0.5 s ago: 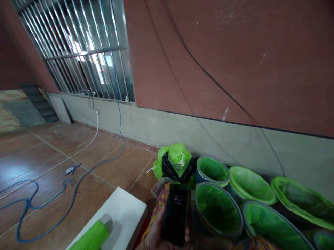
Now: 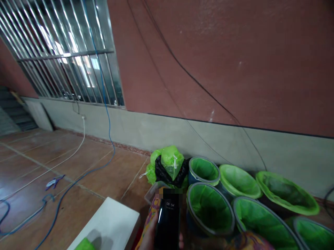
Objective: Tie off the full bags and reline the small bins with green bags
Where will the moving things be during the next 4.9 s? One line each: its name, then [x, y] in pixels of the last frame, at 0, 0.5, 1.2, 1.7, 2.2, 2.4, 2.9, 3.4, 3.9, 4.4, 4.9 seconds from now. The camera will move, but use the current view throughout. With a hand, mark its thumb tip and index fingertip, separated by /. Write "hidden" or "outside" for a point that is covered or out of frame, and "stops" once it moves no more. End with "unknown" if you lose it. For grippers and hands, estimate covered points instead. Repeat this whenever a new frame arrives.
left hand: [157, 211]/[178, 224] [155, 213]/[181, 229] [158, 213]/[181, 226] [159, 215]/[178, 223] [159, 215]/[180, 225] [159, 214]/[179, 221] [158, 214]/[179, 224] [159, 213]/[179, 221] [161, 214]/[181, 222] stops

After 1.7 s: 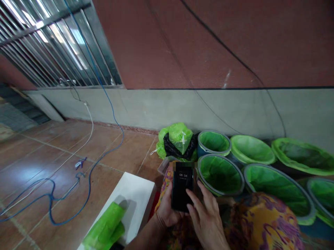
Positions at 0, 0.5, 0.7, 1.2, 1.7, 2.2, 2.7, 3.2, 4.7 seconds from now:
right hand: [190, 206]/[186, 191] [191, 203]/[191, 186] [192, 200]/[194, 183] [196, 195]/[192, 183] [196, 196]/[193, 183] [188, 198]/[191, 182] [187, 199]/[187, 185] [187, 199]/[184, 186] [194, 190]/[186, 189]

